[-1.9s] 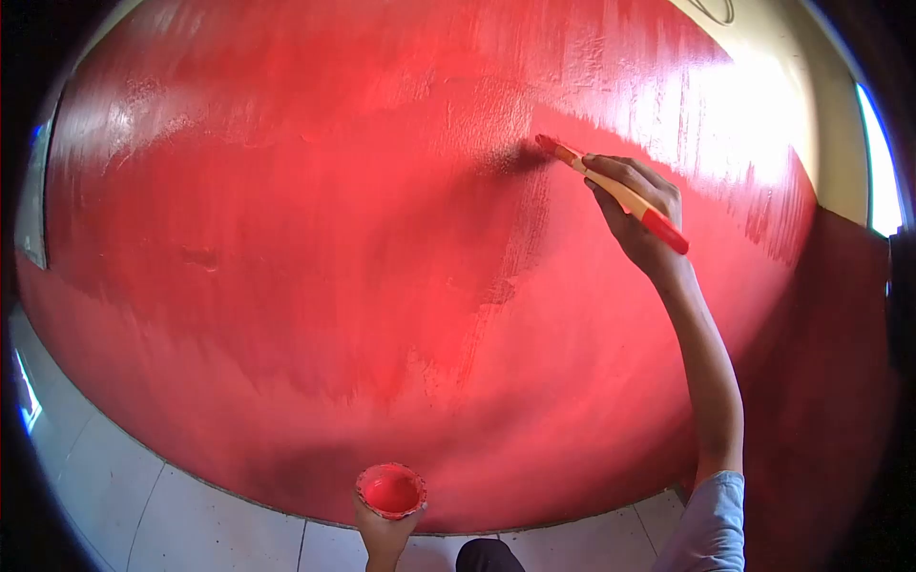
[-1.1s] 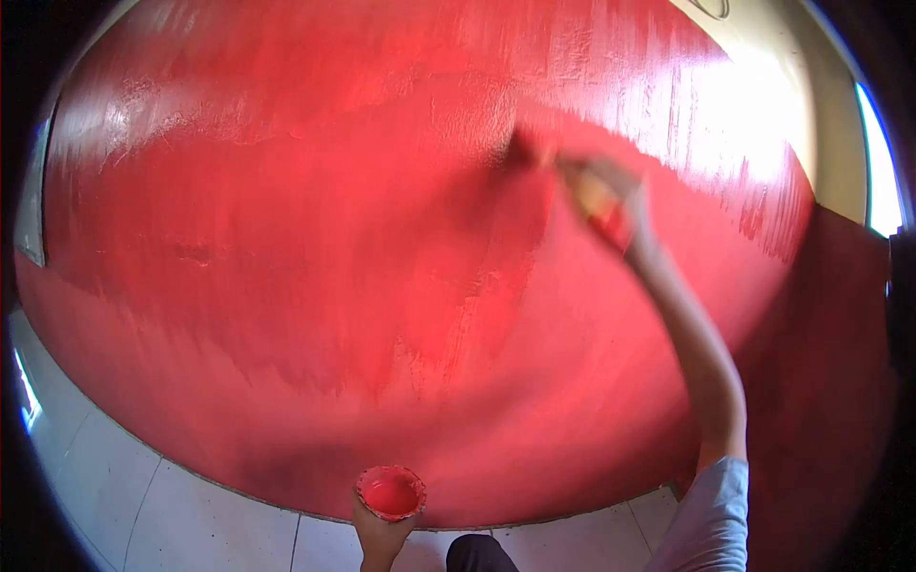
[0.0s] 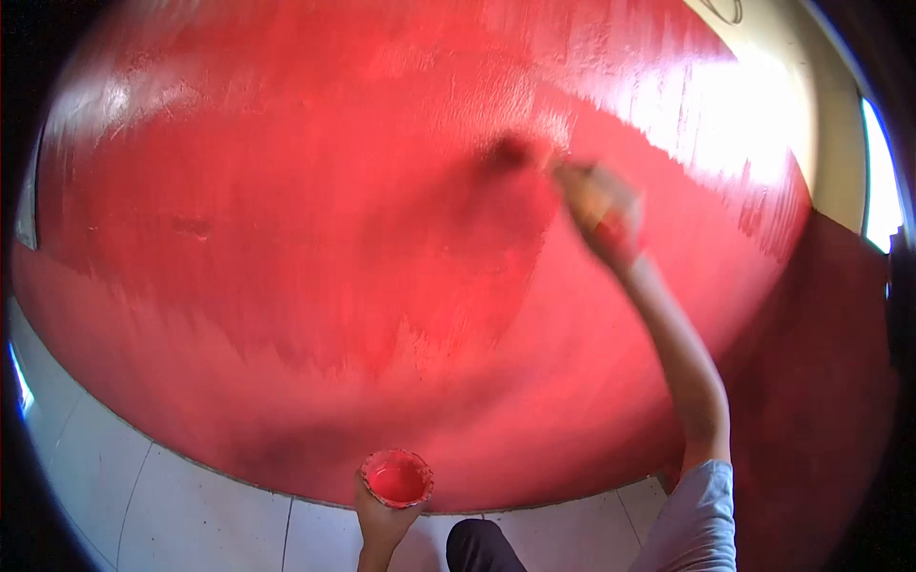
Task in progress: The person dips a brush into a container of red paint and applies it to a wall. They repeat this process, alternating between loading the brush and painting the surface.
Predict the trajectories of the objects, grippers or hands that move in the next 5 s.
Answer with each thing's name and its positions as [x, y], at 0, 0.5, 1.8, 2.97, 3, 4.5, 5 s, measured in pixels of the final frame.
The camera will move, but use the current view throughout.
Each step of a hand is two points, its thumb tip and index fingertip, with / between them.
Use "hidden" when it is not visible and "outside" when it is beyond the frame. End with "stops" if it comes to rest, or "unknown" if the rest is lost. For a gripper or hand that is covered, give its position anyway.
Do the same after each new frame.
paintbrush with yellow and red handle: [580, 193] [632, 56] [528, 133] [635, 32] [627, 39] [531, 409] [646, 123]
right hand: [566, 200]/[555, 180] [607, 74]/[601, 62] [519, 132]/[499, 121] [610, 30]/[609, 19] [604, 56]/[601, 44] [534, 403]/[511, 394] [633, 130]/[632, 121]

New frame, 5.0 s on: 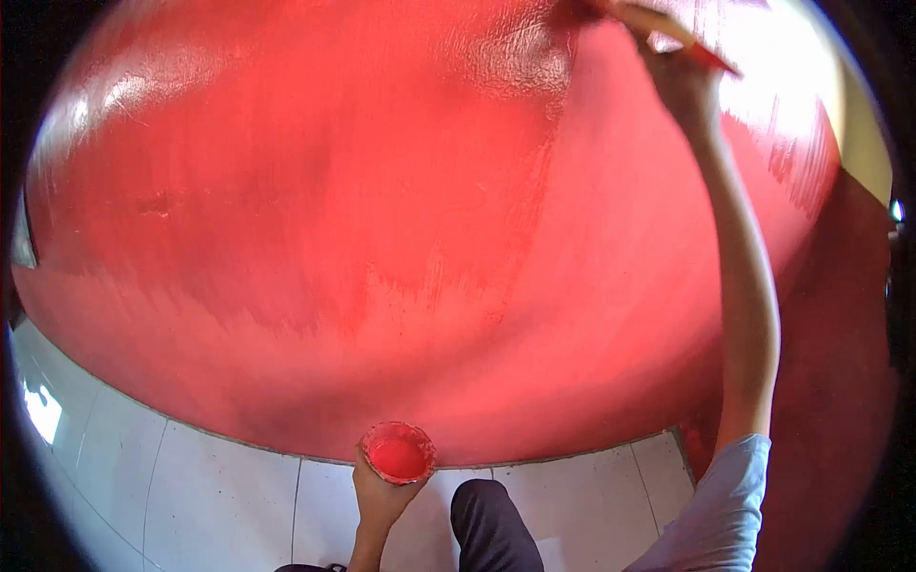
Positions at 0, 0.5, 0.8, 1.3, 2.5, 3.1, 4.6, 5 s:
paintbrush with yellow and red handle: [655, 24] [514, 401] [633, 181] [568, 254] [480, 315] [448, 391] [527, 303] [505, 386]
small cup of red paint: [398, 453] [398, 449] [398, 450] [398, 449] [371, 441] [381, 439] [387, 445] [391, 445]
left hand: [434, 473]/[379, 434] [433, 468]/[379, 429] [435, 468]/[381, 433] [434, 467]/[381, 431] [416, 459]/[342, 419] [428, 449]/[346, 417] [429, 460]/[356, 425] [432, 460]/[362, 425]
right hand: [639, 31]/[637, 21] [521, 389]/[491, 378] [591, 188]/[586, 169] [543, 268]/[532, 263] [454, 304]/[433, 292] [454, 372]/[429, 365] [509, 312]/[498, 305] [501, 371]/[481, 366]

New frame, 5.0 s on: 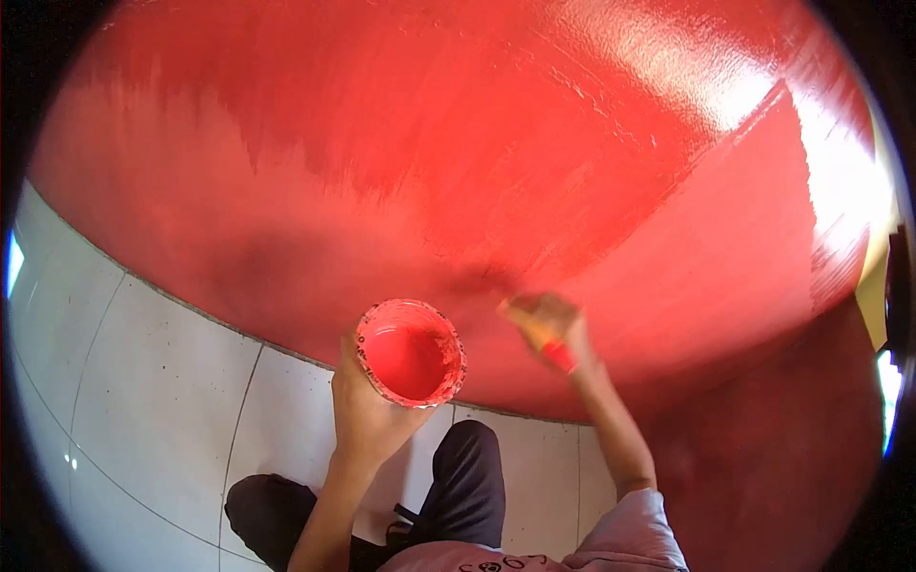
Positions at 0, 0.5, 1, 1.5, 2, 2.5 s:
paintbrush with yellow and red handle: [532, 326] [565, 326] [579, 329] [603, 322] [557, 325] [559, 293]
right hand: [532, 309]/[517, 297] [553, 312]/[545, 298] [564, 320]/[551, 307] [584, 315]/[573, 300] [556, 315]/[537, 299] [557, 271]/[542, 253]

